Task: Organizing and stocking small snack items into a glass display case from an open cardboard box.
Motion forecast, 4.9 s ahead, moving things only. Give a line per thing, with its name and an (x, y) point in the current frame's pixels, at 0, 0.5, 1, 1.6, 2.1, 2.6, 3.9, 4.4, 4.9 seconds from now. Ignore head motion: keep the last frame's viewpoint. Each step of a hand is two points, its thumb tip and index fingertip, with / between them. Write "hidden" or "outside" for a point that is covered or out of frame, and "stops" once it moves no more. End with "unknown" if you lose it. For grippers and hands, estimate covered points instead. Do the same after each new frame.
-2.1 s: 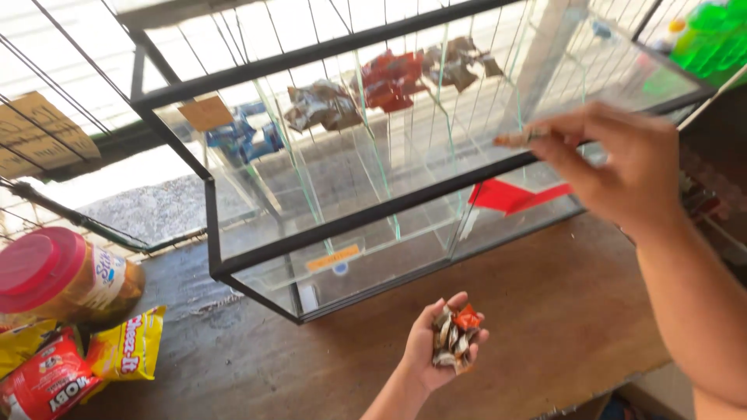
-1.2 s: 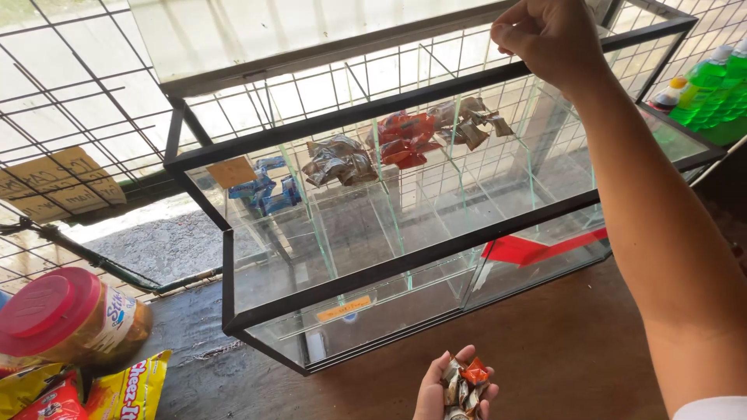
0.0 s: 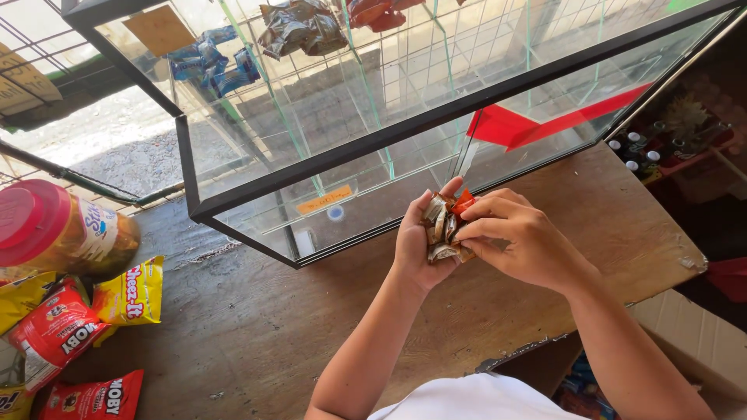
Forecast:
handful of wrapped candies: (445, 228) (458, 247) (453, 269) (455, 273) (455, 268) (469, 274) (471, 308) (463, 304) (464, 291)
brown and cream wrapped candy: hidden (491, 176) (497, 91) outside outside outside outside hidden hidden
left hand: (428, 192)/(462, 178) (439, 212)/(466, 200) (435, 237)/(460, 226) (438, 241)/(463, 231) (435, 235)/(464, 223) (450, 228)/(492, 232) (457, 264)/(491, 265) (451, 263)/(484, 264) (447, 252)/(478, 245)
right hand: (468, 244)/(462, 234) (510, 161)/(507, 154) outside outside unknown

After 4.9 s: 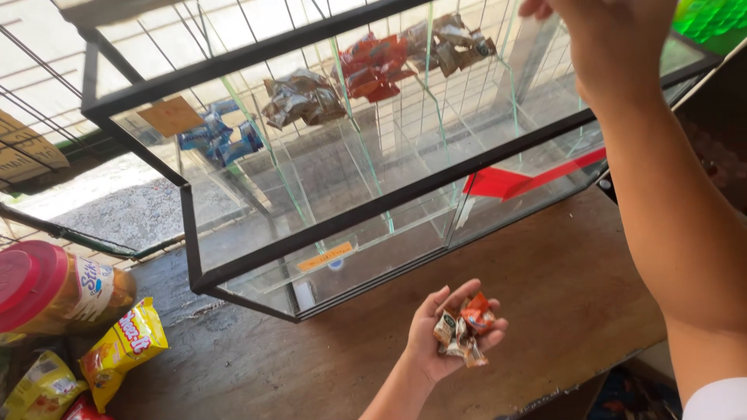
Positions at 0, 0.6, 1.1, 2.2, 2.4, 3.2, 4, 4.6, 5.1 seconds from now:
handful of wrapped candies: (465, 329) (467, 310) (466, 328) (474, 347) (468, 346) (468, 320) (482, 323) (488, 336) (475, 345)
brown and cream wrapped candy: hidden hidden hidden hidden hidden hidden (499, 356) (532, 315) (561, 119)
brown and cream wrapped candy: hidden (445, 313) (455, 319) (453, 347) (448, 346) (447, 321) (459, 323) (466, 335) (455, 345)
left hand: (445, 289)/(475, 281) (443, 274)/(471, 258) (458, 280)/(491, 272) (454, 310)/(482, 300) (447, 309)/(472, 300) (444, 282)/(473, 270) (464, 287)/(494, 272) (472, 299)/(504, 287) (458, 308)/(485, 297)

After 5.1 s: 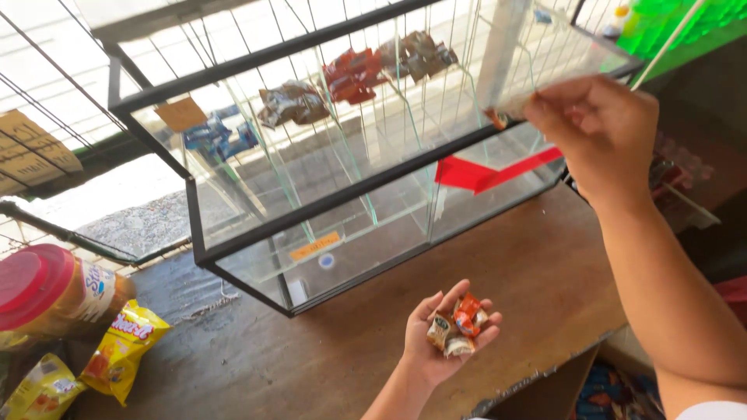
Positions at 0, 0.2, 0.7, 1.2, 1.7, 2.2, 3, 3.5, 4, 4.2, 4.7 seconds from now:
handful of wrapped candies: (456, 327) (444, 331) (444, 319) (440, 310) (444, 298) (457, 305) (446, 317) (441, 328) (439, 324) (437, 320) (440, 310)
brown and cream wrapped candy: (509, 113) (478, 24) outside hidden hidden hidden hidden hidden hidden hidden hidden
brown and cream wrapped candy: (439, 330) (427, 335) (426, 330) (423, 317) (426, 309) (444, 312) (459, 247) (441, 42) (429, 42) hidden hidden
orange wrapped candy: hidden hidden hidden hidden hidden hidden (454, 300) (446, 314) (445, 310) (445, 305) (449, 293)
left hand: (439, 293)/(464, 282) (426, 302)/(448, 289) (422, 308)/(445, 294) (419, 281)/(444, 268) (419, 267)/(448, 254) (438, 270)/(469, 260) (422, 286)/(448, 276) (417, 301)/(441, 291) (416, 299)/(439, 287) (417, 294)/(438, 280) (417, 281)/(441, 267)
right hand: (533, 106)/(541, 107) (502, 21)/(510, 12) outside (497, 93)/(492, 90) (493, 263)/(487, 259) (448, 316)/(451, 290) (468, 249)/(474, 242) (453, 40)/(462, 43) outside (480, 15)/(484, 6) (503, 227)/(499, 220)

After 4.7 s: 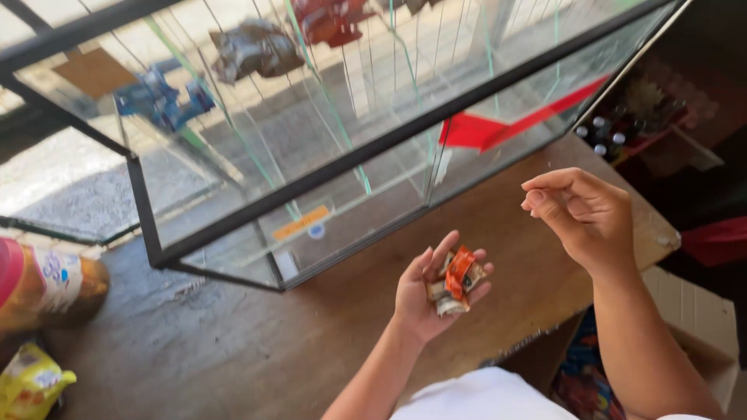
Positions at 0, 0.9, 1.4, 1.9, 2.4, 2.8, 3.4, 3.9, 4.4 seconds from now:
handful of wrapped candies: (455, 281) (463, 289) (443, 295) (436, 296) (431, 296) (433, 298) (430, 297) (436, 299) (428, 304)
brown and cream wrapped candy: hidden (484, 285) (496, 234) outside hidden hidden hidden hidden hidden
orange wrapped candy: (462, 260) (471, 266) (464, 227) (464, 227) (464, 227) (464, 227) (451, 203) (460, 197) outside
orange wrapped candy: hidden hidden (450, 294) (439, 303) (437, 294) (437, 290) (436, 293) (444, 293) (435, 298)
left hand: (429, 250)/(454, 234) (437, 257)/(464, 237) (423, 261)/(445, 246) (416, 280)/(434, 265) (411, 272)/(427, 258) (424, 271)/(429, 249) (420, 272)/(436, 263) (421, 271)/(443, 256) (413, 278)/(433, 264)
right hand: (535, 194)/(531, 185) (488, 290)/(496, 279) (508, 236)/(510, 224) outside outside (504, 77)/(506, 75) (455, 203)/(455, 191) (450, 208)/(459, 193) outside

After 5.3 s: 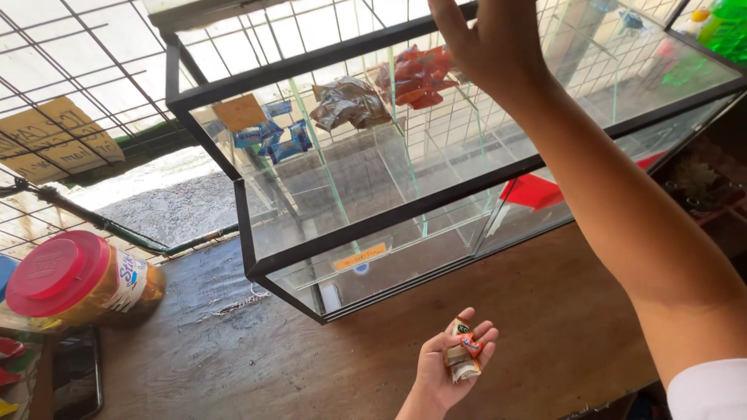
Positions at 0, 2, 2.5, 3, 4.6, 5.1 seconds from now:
handful of wrapped candies: (462, 351) (474, 365) (472, 366) (470, 362) (484, 389) (480, 387)
brown and cream wrapped candy: (460, 329) (476, 345) (473, 347) (472, 341) hidden hidden
brown and cream wrapped candy: hidden (470, 366) (468, 369) (468, 363) (481, 379) (478, 377)
brown and cream wrapped candy: hidden (477, 383) (475, 385) (473, 380) (486, 397) (483, 394)
left hand: (460, 339)/(468, 312) (466, 334)/(484, 322) (465, 337)/(483, 323) (468, 337)/(479, 321) (478, 345)/(495, 344) (474, 346)/(492, 345)

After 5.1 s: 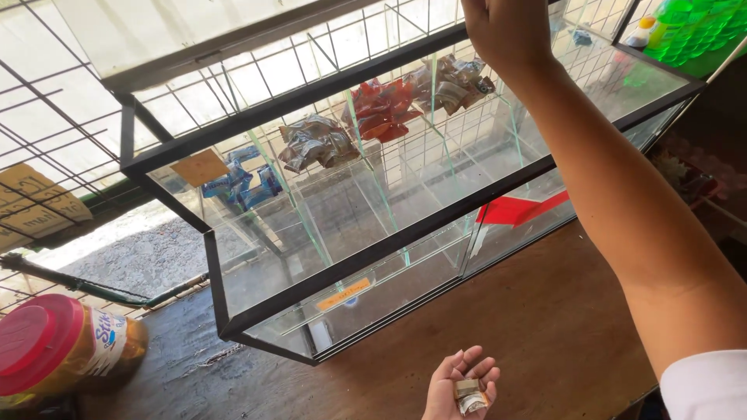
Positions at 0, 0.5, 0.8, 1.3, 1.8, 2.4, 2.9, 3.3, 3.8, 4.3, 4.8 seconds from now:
brown and cream wrapped candy: (467, 386) (470, 383) (467, 376) (477, 388) (477, 376) (539, 18) (467, 12) hidden hidden hidden hidden
brown and cream wrapped candy: (473, 402) (476, 399) (472, 395) (487, 410) (482, 394) (473, 392) (475, 389) (476, 388) (475, 386) (473, 383) hidden
left hand: (460, 355)/(477, 352) (463, 348)/(480, 346) (460, 343)/(479, 341) (465, 343)/(500, 344) (467, 328)/(502, 327) (469, 343)/(474, 353) (470, 341)/(475, 349) (474, 340)/(477, 347) (451, 332)/(485, 336) (448, 335)/(474, 334) (462, 343)/(478, 345)

